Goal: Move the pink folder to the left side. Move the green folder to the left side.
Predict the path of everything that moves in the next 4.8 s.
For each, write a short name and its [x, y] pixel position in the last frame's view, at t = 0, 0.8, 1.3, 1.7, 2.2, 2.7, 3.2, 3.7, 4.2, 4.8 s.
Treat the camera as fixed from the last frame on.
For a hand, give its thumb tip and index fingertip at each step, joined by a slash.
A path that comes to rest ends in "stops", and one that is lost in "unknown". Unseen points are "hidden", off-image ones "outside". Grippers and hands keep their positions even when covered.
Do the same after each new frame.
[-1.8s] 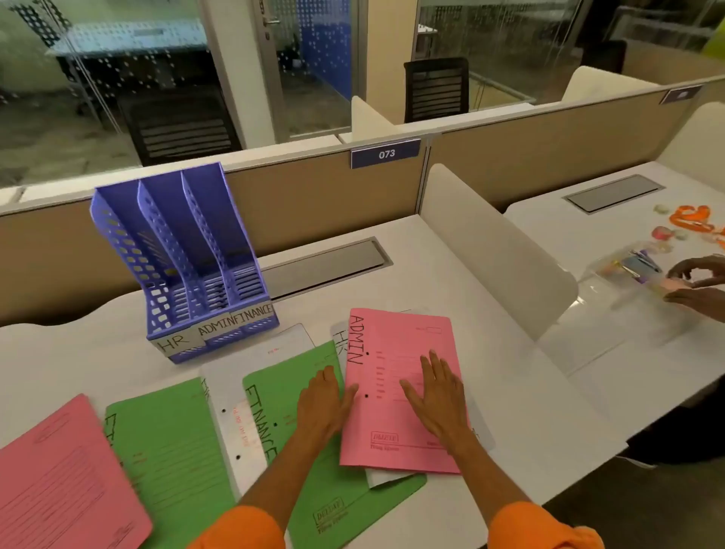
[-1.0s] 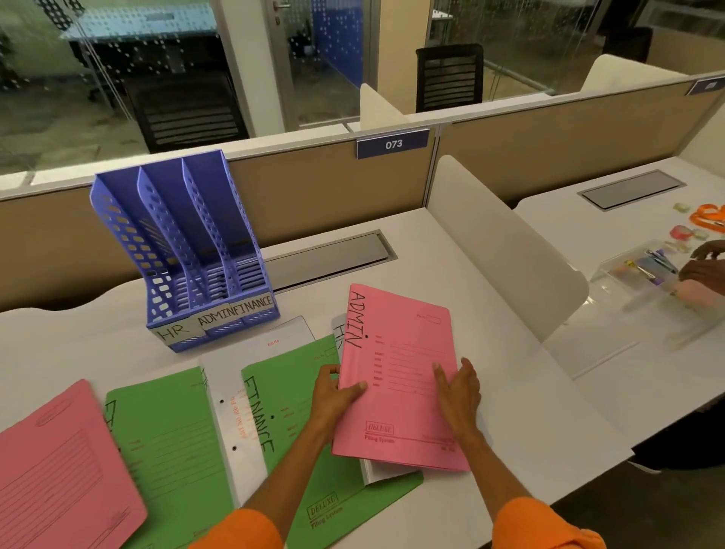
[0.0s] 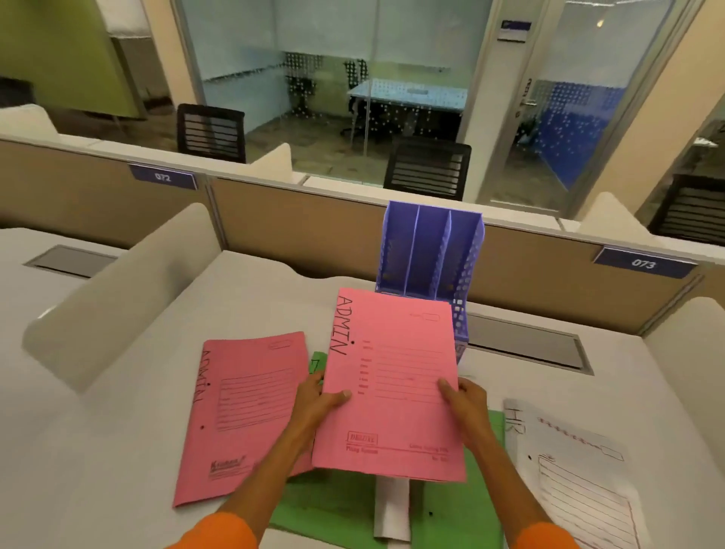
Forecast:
bright pink ADMIN folder: [392, 383] [273, 399] [272, 404] [270, 408] [229, 427] [216, 431] [224, 411] stops
left hand: [353, 399]/[343, 376] [226, 420]/[212, 405] [225, 416]/[187, 420] [222, 410]/[201, 426] [185, 409]/[161, 411] [172, 415]/[146, 410] [204, 399]/[189, 378] [287, 413]/[278, 403] [318, 422]/[297, 408] [376, 450]/[361, 439]
right hand: [439, 382]/[438, 387] [309, 385]/[315, 381] [303, 392]/[320, 383] [293, 413]/[308, 406] [244, 448]/[263, 439] [233, 455]/[247, 448] [252, 419]/[270, 428] [314, 426]/[341, 408] [355, 459]/[384, 437] [408, 476]/[431, 454]

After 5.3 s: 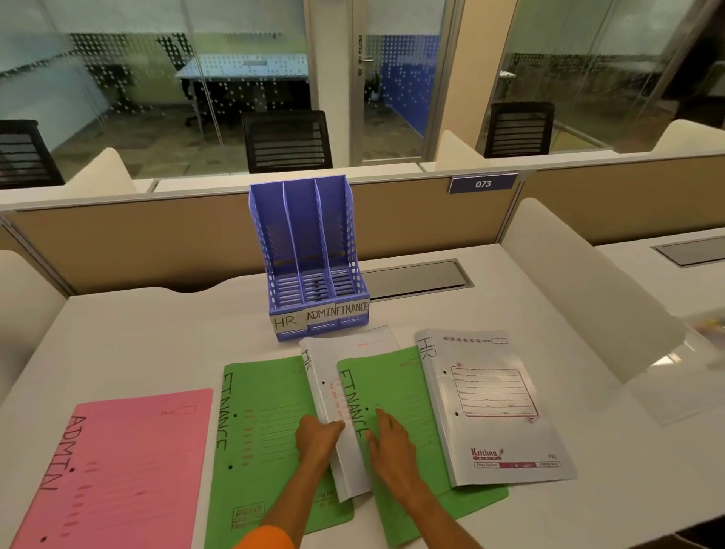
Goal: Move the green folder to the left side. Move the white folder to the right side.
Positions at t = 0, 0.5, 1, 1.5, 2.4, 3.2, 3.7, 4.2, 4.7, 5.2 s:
white HR folder with faint orange print: [333, 396] [329, 395] [314, 375] [437, 378] [505, 403] [530, 409] [526, 401] stops
white HR folder with red Krishna print: [493, 404] [493, 404] [493, 404] [493, 404] [493, 404] [449, 372] stops
green FINANCE folder: [406, 430] [406, 430] [406, 430] [406, 430] [406, 430] [406, 430] [406, 430] [406, 430] [410, 432] [366, 428]
left hand: [344, 428]/[328, 426] [321, 409]/[306, 404] [297, 373]/[276, 363] [408, 382]/[384, 368] [474, 409]/[444, 398] [510, 435]/[472, 418] [470, 425]/[440, 407] [397, 452]/[357, 444] [396, 450]/[380, 447] [325, 436]/[315, 431]
right hand: [367, 432]/[379, 408] [384, 415]/[389, 404] [361, 388]/[367, 389] [476, 373]/[477, 371] [541, 406]/[550, 401] [563, 411]/[576, 401] [526, 390]/[537, 379] [427, 442]/[432, 415] [422, 431]/[434, 410] [397, 413]/[415, 398]

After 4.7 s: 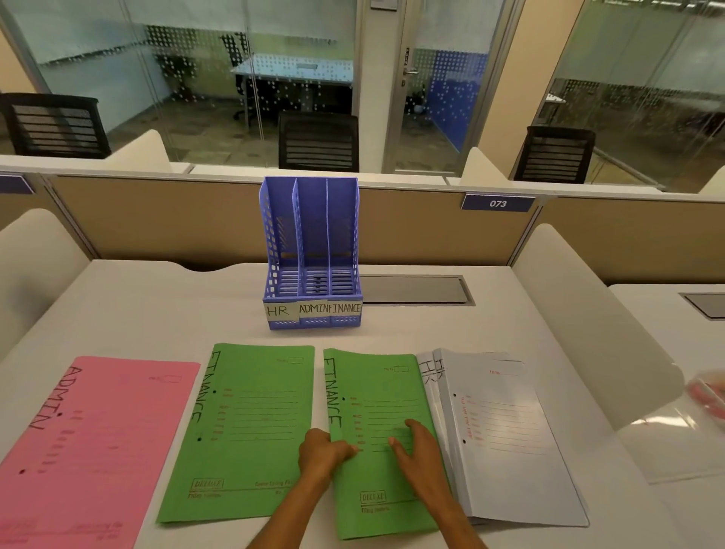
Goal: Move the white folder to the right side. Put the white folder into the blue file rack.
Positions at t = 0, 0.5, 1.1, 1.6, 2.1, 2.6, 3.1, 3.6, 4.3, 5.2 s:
white HR folder with faint orange print: [504, 434] [504, 434] [504, 434] [504, 434] [504, 434] [504, 434] [504, 434] [510, 438] [497, 416] [337, 337]
green FINANCE folder: [379, 439] [331, 428] [256, 424] [260, 426] [260, 415] stops
left hand: [358, 453]/[343, 447] [290, 425]/[282, 419] [213, 429]/[207, 424] [223, 423]/[197, 402] [302, 402]/[283, 373] [409, 417]/[390, 385] [468, 431]/[447, 396] [462, 427]/[450, 427] [463, 399]/[453, 387] [306, 334]/[292, 313]
right hand: [388, 439]/[406, 421] [366, 417]/[389, 406] [309, 429]/[317, 400] [301, 424]/[320, 399] [349, 404]/[368, 384] [460, 424]/[479, 406] [500, 445]/[521, 431] [508, 451]/[529, 440] [533, 408]/[556, 408] [377, 313]/[384, 311]

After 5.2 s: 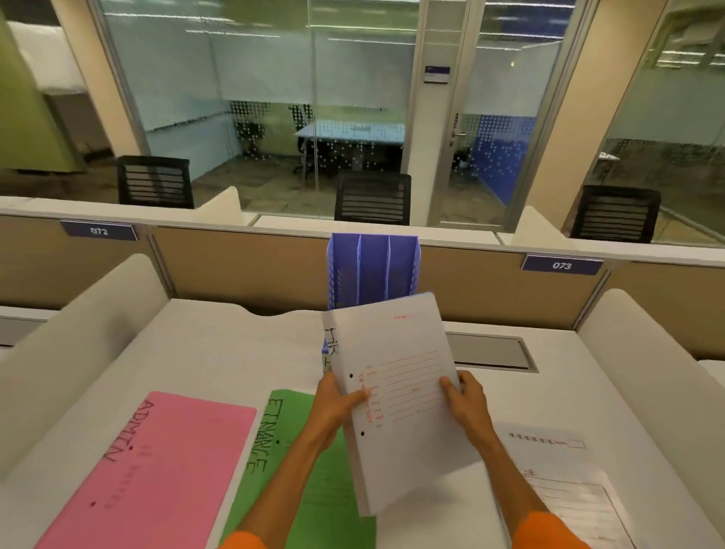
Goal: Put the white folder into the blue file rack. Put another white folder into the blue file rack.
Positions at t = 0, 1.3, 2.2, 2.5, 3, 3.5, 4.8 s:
white HR folder with faint orange print: [399, 398] [316, 233] [327, 274] stops
white HR folder with red Krishna print: [561, 489] [561, 489] [561, 489] [561, 489] [561, 489] [561, 489] [546, 478]
left hand: [372, 395]/[359, 370] [320, 263]/[298, 260] [333, 310]/[318, 302] [343, 325]/[315, 314] [352, 378]/[324, 362] [438, 426]/[416, 408] [542, 465]/[516, 441]
right hand: [442, 378]/[448, 375] [370, 379]/[379, 348] [368, 381]/[381, 348] [367, 384]/[381, 349] [381, 394]/[398, 369] [482, 457]/[497, 447] [606, 485]/[625, 478]

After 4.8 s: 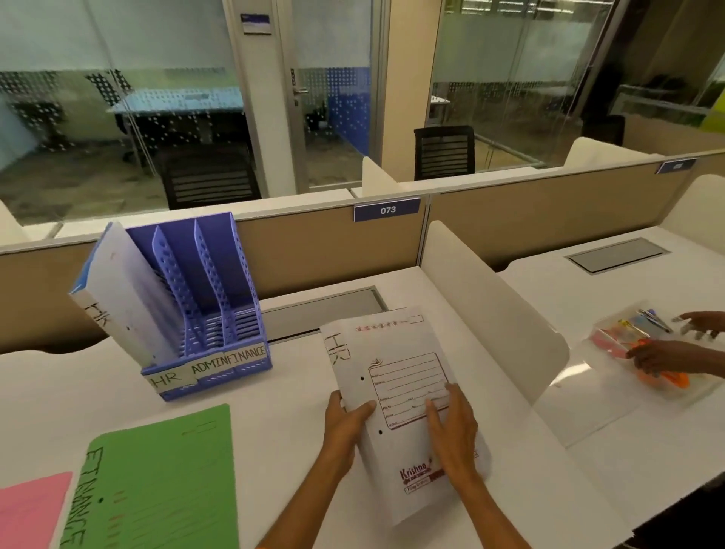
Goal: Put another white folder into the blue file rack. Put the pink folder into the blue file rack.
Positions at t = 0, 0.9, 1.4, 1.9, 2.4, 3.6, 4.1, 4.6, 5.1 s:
white HR folder with red Krishna print: [402, 408] [239, 375] [41, 273] [90, 243] [139, 281] [136, 305] stops
green FINANCE folder: [159, 484] [159, 484] [159, 484] [159, 484] [159, 484] [159, 484] [168, 526] [188, 502] [188, 502]
left hand: [377, 406]/[356, 392] [162, 384]/[130, 370] [20, 298]/outside [102, 273]/[64, 269] [150, 310]/[115, 303] [92, 530]/[60, 527] outside/[62, 546] outside outside
right hand: [429, 401]/[446, 386] [272, 342]/[273, 345] [211, 360]/[219, 330] [222, 373]/[226, 340] [224, 374]/[226, 338] [194, 471]/[210, 426] [187, 529]/[206, 488] [163, 536]/[188, 491] outside

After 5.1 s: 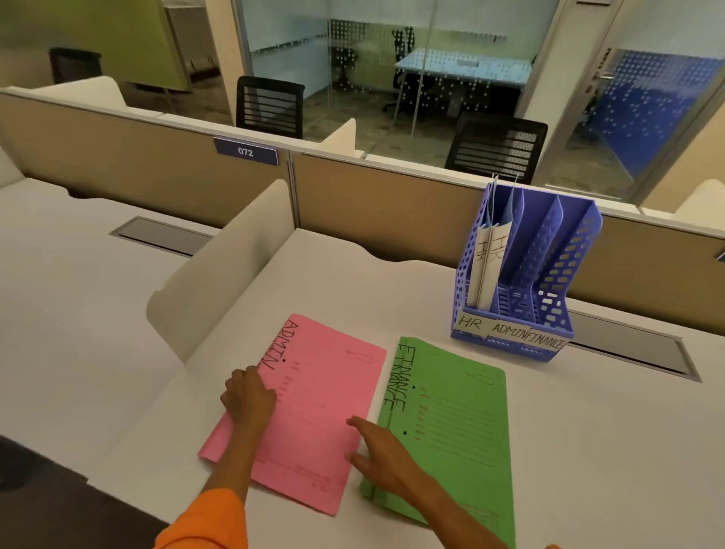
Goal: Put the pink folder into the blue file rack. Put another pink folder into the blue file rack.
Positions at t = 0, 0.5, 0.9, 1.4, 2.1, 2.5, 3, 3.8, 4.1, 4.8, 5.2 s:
bright pink ADMIN folder: [304, 408] [303, 404] [316, 357] [471, 348] [557, 211] [548, 196] [537, 220] [530, 249] [524, 254] stops
darker pink ADMIN folder: hidden hidden [300, 372] [300, 372] [300, 372] [300, 372] [300, 372] [300, 372] [300, 372] [300, 372] [304, 407]
left hand: [272, 395]/[256, 381] [292, 384]/[253, 377] [291, 345]/[268, 327] [459, 350]/[439, 327] [561, 256]/[555, 250] [553, 231]/[529, 226] [533, 257]/[519, 250] [528, 307]/[514, 294] [471, 354]/[455, 330] [296, 396]/[287, 378] [279, 383]/[255, 383]
right hand: [347, 453]/[349, 419] [339, 471]/[345, 433] [374, 403]/[392, 376] [531, 348]/[525, 344] [560, 342]/[570, 325] [527, 349]/[538, 323] [527, 352]/[540, 324] [532, 347]/[545, 317] [519, 354]/[541, 323] [357, 435]/[358, 404] [347, 453]/[356, 439]

